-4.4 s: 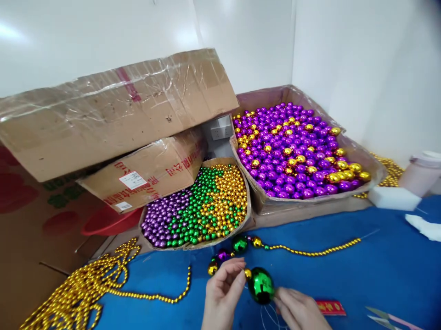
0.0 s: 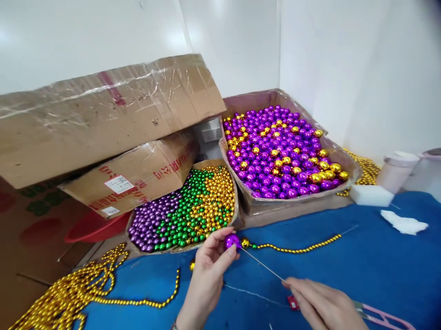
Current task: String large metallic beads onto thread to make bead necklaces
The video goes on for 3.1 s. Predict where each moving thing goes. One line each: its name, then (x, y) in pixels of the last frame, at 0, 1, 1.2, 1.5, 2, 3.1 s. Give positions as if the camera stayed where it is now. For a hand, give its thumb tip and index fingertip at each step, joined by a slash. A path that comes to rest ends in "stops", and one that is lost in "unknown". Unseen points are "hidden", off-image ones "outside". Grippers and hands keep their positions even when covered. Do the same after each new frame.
long beading needle: (263, 264) (257, 273) (248, 282) (245, 289) (249, 295) (250, 301)
large purple bead: (232, 243) (194, 257) (201, 266) (210, 276) (213, 284) (220, 291)
left hand: (235, 246)/(232, 230) (188, 257)/(189, 243) (197, 265)/(199, 251) (204, 274)/(208, 261) (217, 287)/(215, 266) (225, 295)/(222, 274)
right hand: (300, 296)/(284, 288) (291, 304)/(278, 294) (285, 311)/(270, 304) (285, 319)/(269, 308) (285, 311)/(267, 303) (275, 321)/(262, 317)

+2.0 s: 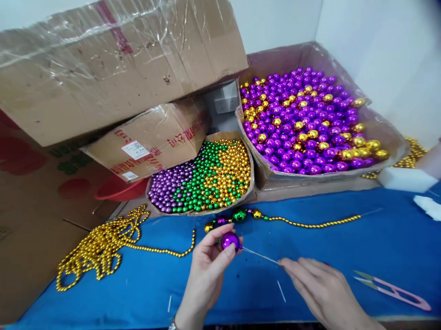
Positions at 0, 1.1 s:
large purple bead: (230, 243) (237, 249)
left hand: (234, 246)/(231, 228) (243, 253)/(239, 236)
right hand: (297, 272)/(279, 264) (286, 278)/(272, 274)

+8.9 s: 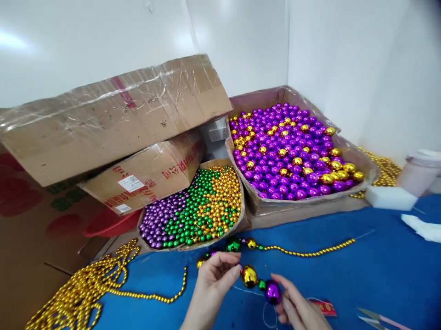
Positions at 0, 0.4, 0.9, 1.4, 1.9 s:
long beading needle: (258, 281) (248, 274) (268, 263) (342, 251) (308, 230)
large green bead: hidden hidden (212, 280) (215, 285) (204, 273)
large purple bead: (273, 292) (266, 304) (259, 324) (280, 298) hidden
large gold bead: (249, 277) (254, 295) (267, 299) (305, 292) (247, 283)
small green bead: (262, 285) (269, 288) (279, 292) (294, 298) hidden
small purple bead: (240, 270) (253, 279) (271, 292) (318, 290) (257, 287)
left hand: (240, 266)/(239, 262) (250, 262)/(251, 261) (265, 285)/(259, 256) (262, 298)/(258, 272) (249, 299)/(247, 263)
right hand: (286, 294)/(271, 276) (286, 283)/(269, 263) (274, 274)/(264, 276) (350, 243)/(332, 238) (319, 269)/(303, 265)

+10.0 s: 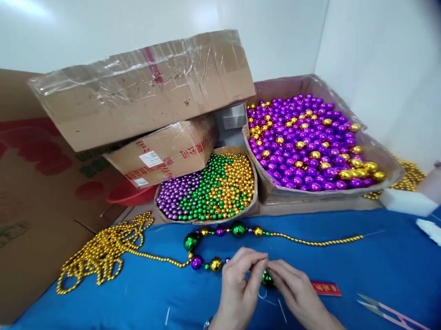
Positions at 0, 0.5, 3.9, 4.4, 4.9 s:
long beading needle: (266, 266) (274, 261) (284, 250) (283, 236) (281, 224)
large green bead: (267, 277) (270, 275) (215, 267) (215, 267) hidden
left hand: (264, 262)/(273, 260) (279, 289)/(274, 253) (103, 308)/(98, 285) unknown
right hand: (272, 275)/(259, 268) (279, 268)/(272, 269) (303, 291)/(290, 270) unknown

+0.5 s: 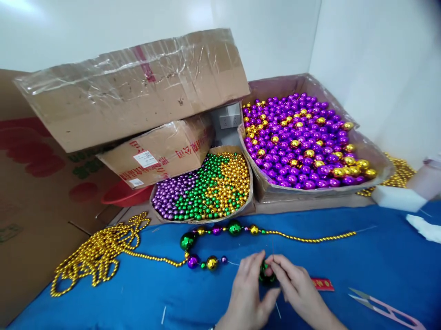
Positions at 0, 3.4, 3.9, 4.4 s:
long beading needle: (269, 259) (279, 249) (277, 235) (276, 223)
large green bead: (266, 273) (212, 267) (212, 267) hidden
left hand: (273, 287)/(268, 252) (97, 309)/(92, 286) unknown
right hand: (274, 267)/(266, 268) (297, 288)/(284, 268) unknown

